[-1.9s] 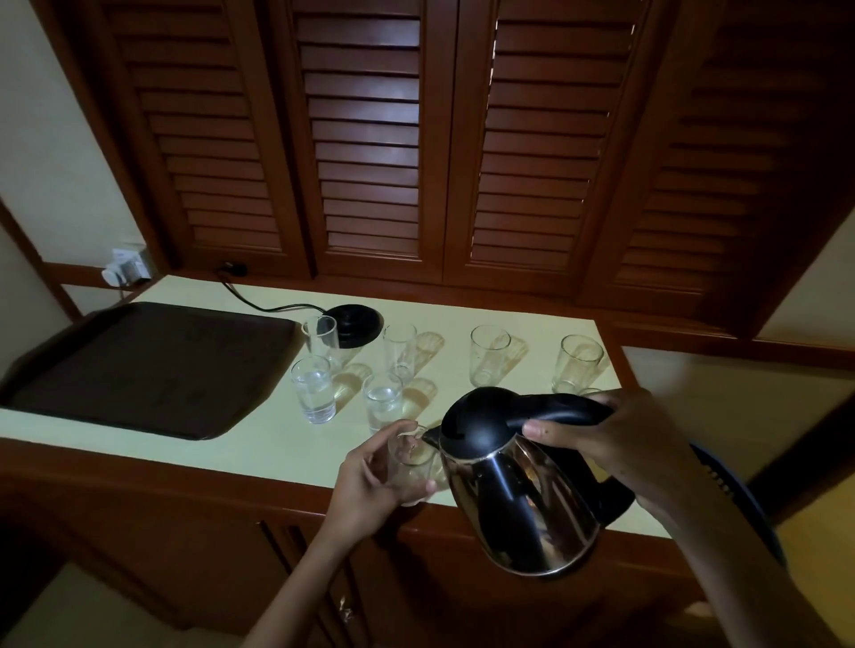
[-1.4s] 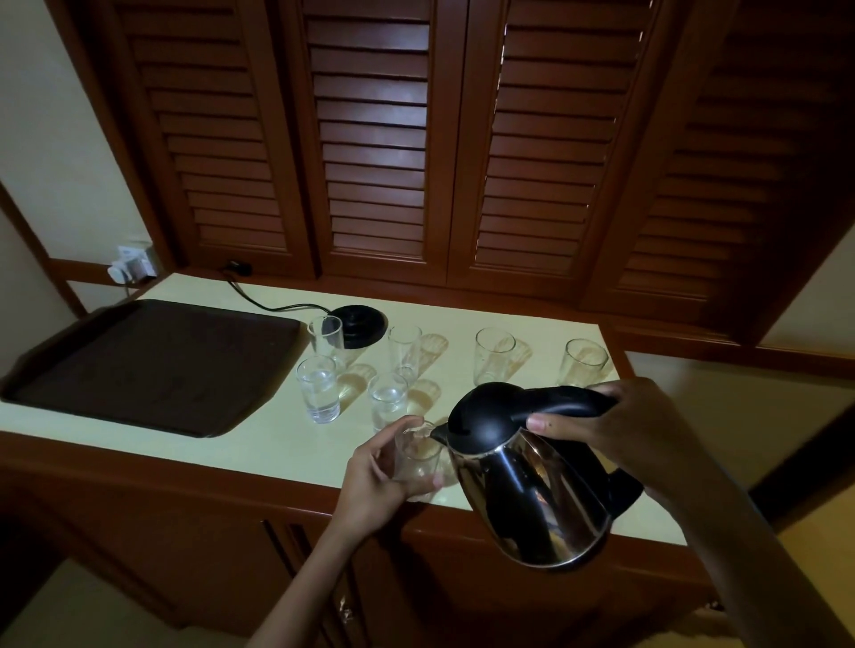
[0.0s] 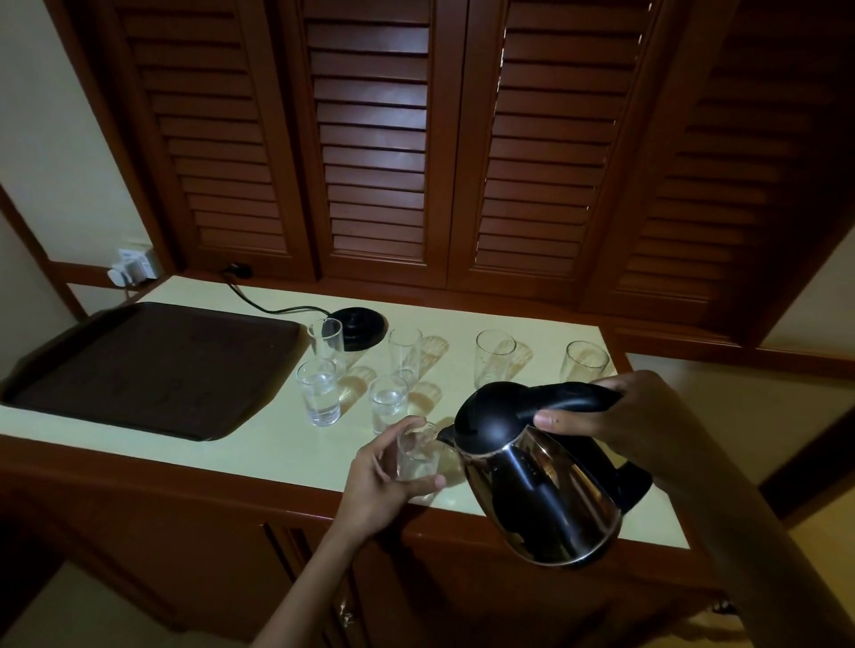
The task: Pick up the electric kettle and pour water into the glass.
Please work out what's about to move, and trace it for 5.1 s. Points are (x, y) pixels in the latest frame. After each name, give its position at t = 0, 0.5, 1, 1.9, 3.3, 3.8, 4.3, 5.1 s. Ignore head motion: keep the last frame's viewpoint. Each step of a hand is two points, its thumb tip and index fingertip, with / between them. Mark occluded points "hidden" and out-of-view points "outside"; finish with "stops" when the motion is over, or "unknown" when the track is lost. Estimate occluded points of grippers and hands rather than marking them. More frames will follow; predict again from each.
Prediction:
steel electric kettle with black handle: (537, 473) (542, 475) (548, 477) (553, 478) (732, 527) (745, 528) (675, 531) (563, 520)
clear drinking glass: (418, 461) (421, 462) (423, 465) (428, 462) (498, 412) stops
clear drinking glass: hidden hidden hidden hidden (603, 434) (601, 427) (542, 471) (435, 483)
left hand: (445, 486)/(426, 426) (446, 486)/(427, 427) (447, 490)/(429, 432) (446, 493)/(432, 435) (582, 478)/(561, 425) (621, 458)/(602, 406) (572, 512)/(546, 449) (467, 520)/(432, 451)
right hand: (543, 426)/(559, 422) (545, 427)/(560, 422) (551, 430)/(569, 424) (576, 434)/(598, 440) (792, 503)/(799, 496) (791, 498)/(806, 498) (715, 497)/(732, 491) (574, 479)/(591, 468)

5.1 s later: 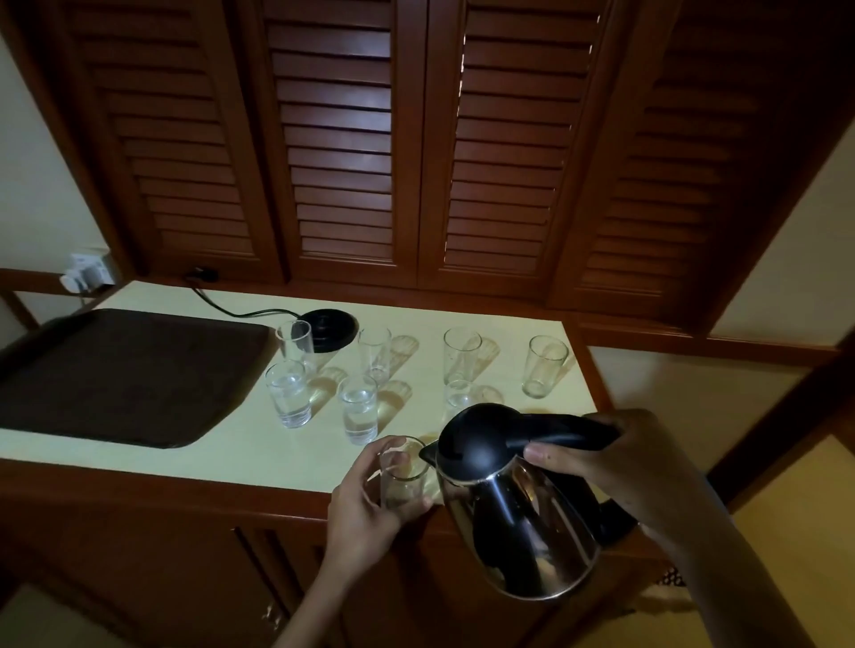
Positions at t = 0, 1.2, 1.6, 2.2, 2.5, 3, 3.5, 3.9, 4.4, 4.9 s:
steel electric kettle with black handle: (518, 500) (509, 495) (513, 500) (518, 503) (520, 507) (518, 508) (519, 512) (535, 507) (653, 516) (712, 527)
clear drinking glass: (403, 476) (391, 479) (396, 481) (397, 484) (397, 486) (393, 488) (393, 490) (403, 488) (500, 463) (569, 424)
left hand: (435, 509)/(401, 446) (426, 509)/(390, 444) (424, 514)/(393, 450) (427, 515)/(398, 452) (427, 517)/(398, 454) (425, 520)/(397, 455) (423, 525)/(395, 458) (434, 522)/(401, 454) (518, 504)/(498, 442) (586, 459)/(562, 407)
right hand: (527, 461)/(543, 451) (513, 444)/(529, 437) (515, 449)/(535, 442) (519, 457)/(540, 446) (521, 463)/(542, 452) (516, 462)/(539, 453) (522, 465)/(543, 454) (549, 449)/(573, 457) (710, 491)/(720, 492) (768, 501)/(779, 514)

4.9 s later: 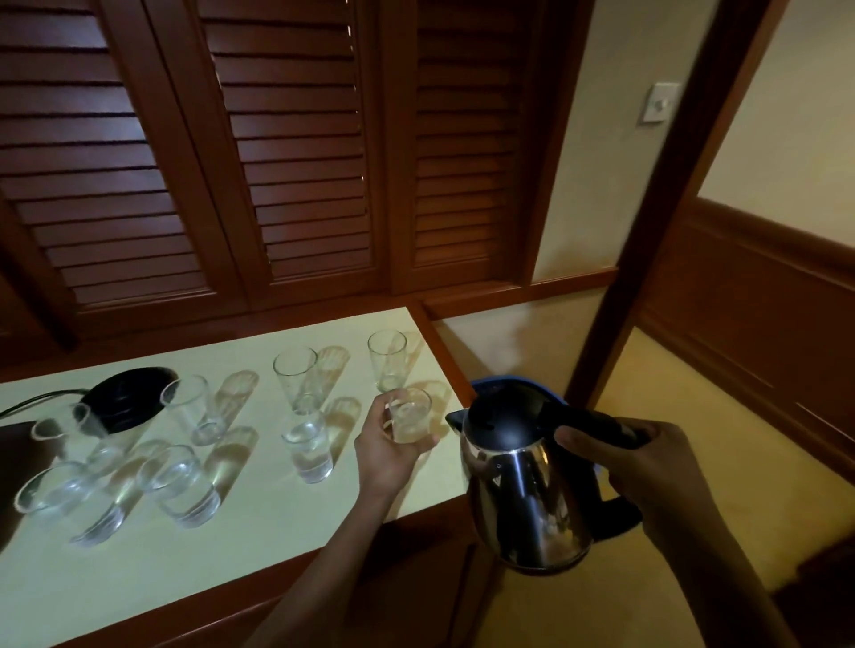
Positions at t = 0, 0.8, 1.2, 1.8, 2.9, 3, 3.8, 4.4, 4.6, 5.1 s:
steel electric kettle with black handle: (529, 478) (513, 481) (511, 479) (513, 482) (377, 564) (365, 569) (334, 591) (352, 571) stops
clear drinking glass: (410, 418) (393, 418) stops
clear drinking glass: (389, 361) (389, 361) (389, 359) (389, 286) (233, 563) (236, 566) (242, 572) stops
left hand: (439, 442)/(406, 400) (381, 379)/(351, 344) (404, 375)/(369, 353) (416, 297)/(374, 274) (275, 588)/(223, 526) (277, 590)/(225, 529) (285, 605)/(234, 542) (283, 613)/(237, 547) stops
right hand: (562, 438)/(573, 445) (536, 433)/(545, 434) (533, 432)/(544, 436) (539, 436)/(549, 440) (411, 508)/(437, 513) (395, 512)/(420, 511) (282, 544)/(361, 498) (311, 514)/(381, 490) (304, 524)/(380, 489) (306, 526)/(370, 493)

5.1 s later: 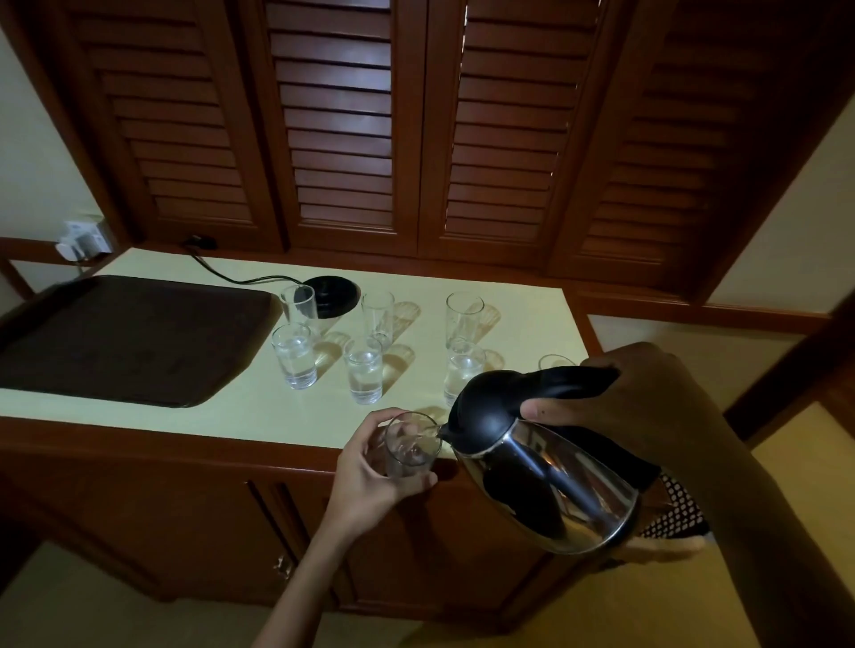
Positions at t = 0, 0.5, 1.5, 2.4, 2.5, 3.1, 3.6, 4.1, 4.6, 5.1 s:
steel electric kettle with black handle: (542, 462) (544, 464) (537, 463) (654, 453) (666, 455) (676, 432) (674, 431) (656, 441) (643, 445) (634, 442)
clear drinking glass: (410, 446) (411, 447) (412, 447) (487, 323) (520, 301) (545, 307) (538, 319) stops
clear drinking glass: (464, 322) (464, 322) (464, 322) (464, 322) (464, 322) (464, 322) (464, 322) (464, 322) (463, 319) (474, 279)
left hand: (432, 488)/(405, 424) (432, 490)/(406, 424) (434, 489)/(406, 423) (514, 356)/(489, 292) (546, 326)/(520, 266) (563, 319)/(543, 287) (554, 333)/(537, 299) (467, 310)/(443, 259) (470, 336)/(465, 327) (491, 293)/(467, 262)
right hand: (529, 405)/(562, 411) (532, 406)/(565, 411) (527, 402)/(555, 408) (708, 420)/(707, 402) (709, 420)/(719, 407) (724, 394)/(722, 400) (716, 394)/(722, 402) (688, 403)/(694, 397) (680, 405)/(676, 402) (667, 407)/(666, 405)

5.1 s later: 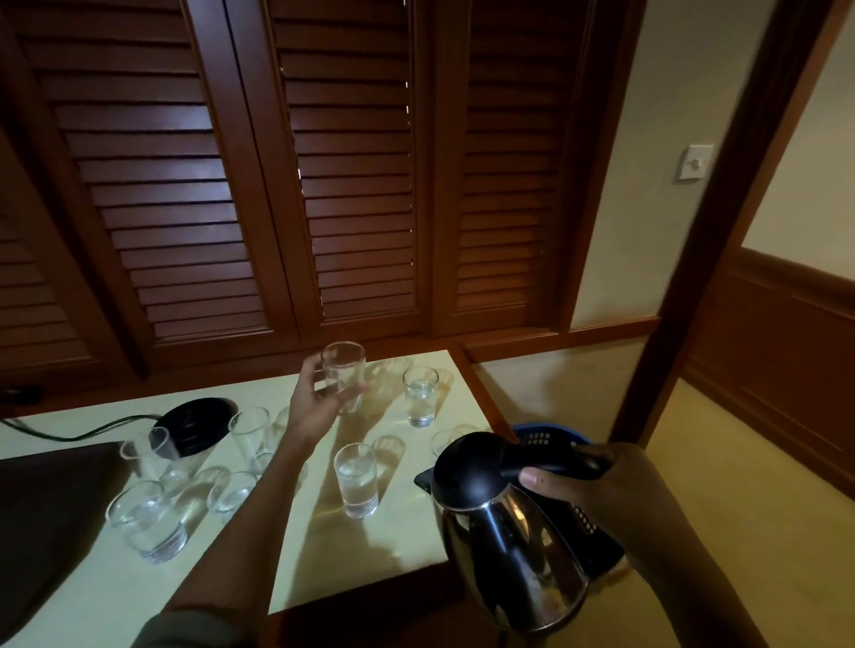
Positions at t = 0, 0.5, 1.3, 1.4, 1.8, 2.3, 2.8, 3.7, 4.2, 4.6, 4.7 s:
steel electric kettle with black handle: (512, 529) (487, 542) (426, 589) (417, 598) (413, 606) (408, 599) (416, 595) (418, 602) (423, 594) stops
clear drinking glass: (346, 375) (314, 433) (290, 594) (289, 599) (288, 614) (290, 611) (287, 618) (281, 631) (274, 641) stops
left hand: (366, 386)/(336, 359) (340, 466)/(308, 397) (325, 627)/(294, 543) (324, 633)/(296, 551) outside/(295, 566) (335, 645)/(300, 560) (337, 646)/(301, 560) (338, 643)/(300, 557) outside/(298, 563) stops
right hand: (527, 486)/(532, 476) (499, 493)/(506, 480) (433, 532)/(453, 533) (419, 541)/(440, 532) (386, 548)/(427, 535) (370, 549)/(421, 526) (376, 540)/(427, 522) (377, 549)/(407, 523) (382, 546)/(425, 524) stops

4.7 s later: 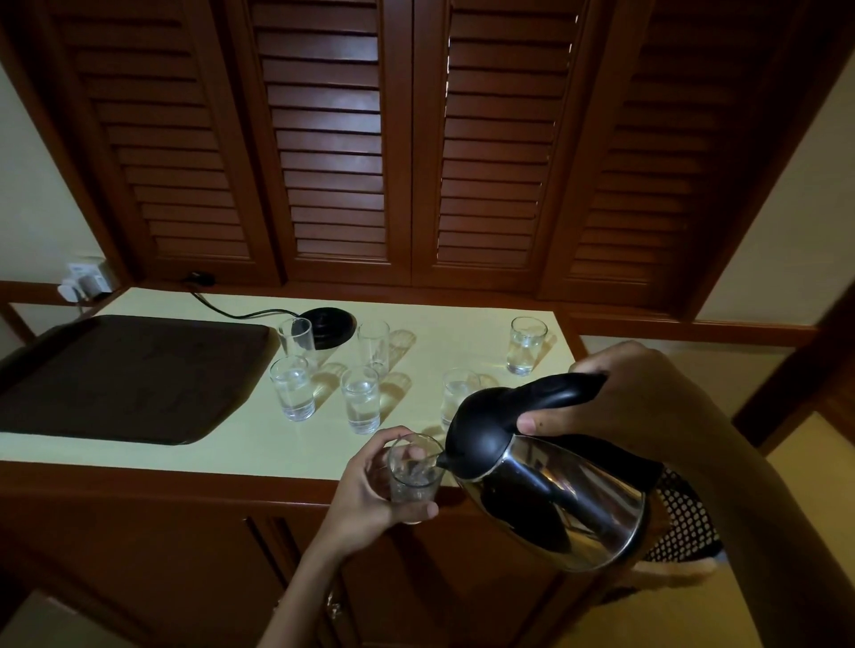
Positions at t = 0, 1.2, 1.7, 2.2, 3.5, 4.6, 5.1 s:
steel electric kettle with black handle: (545, 474) (561, 477) (601, 446) (619, 436) (531, 428) (515, 433) (496, 450)
clear drinking glass: (414, 474) (427, 464) (472, 310) (476, 317) (464, 331) stops
clear drinking glass: (374, 346) (374, 346) (374, 346) (374, 346) (374, 346) (373, 296) (347, 396)
left hand: (429, 518)/(410, 445) (439, 506)/(416, 432) (482, 337)/(453, 291) (481, 339)/(461, 308) (380, 358)/(358, 340) (395, 307)/(382, 280) (375, 420)/(357, 372)
right hand: (517, 425)/(550, 422) (588, 432)/(598, 434) (635, 404)/(635, 405) (650, 386)/(642, 390) (550, 375)/(548, 383) (530, 384)/(549, 394) (517, 396)/(560, 413)

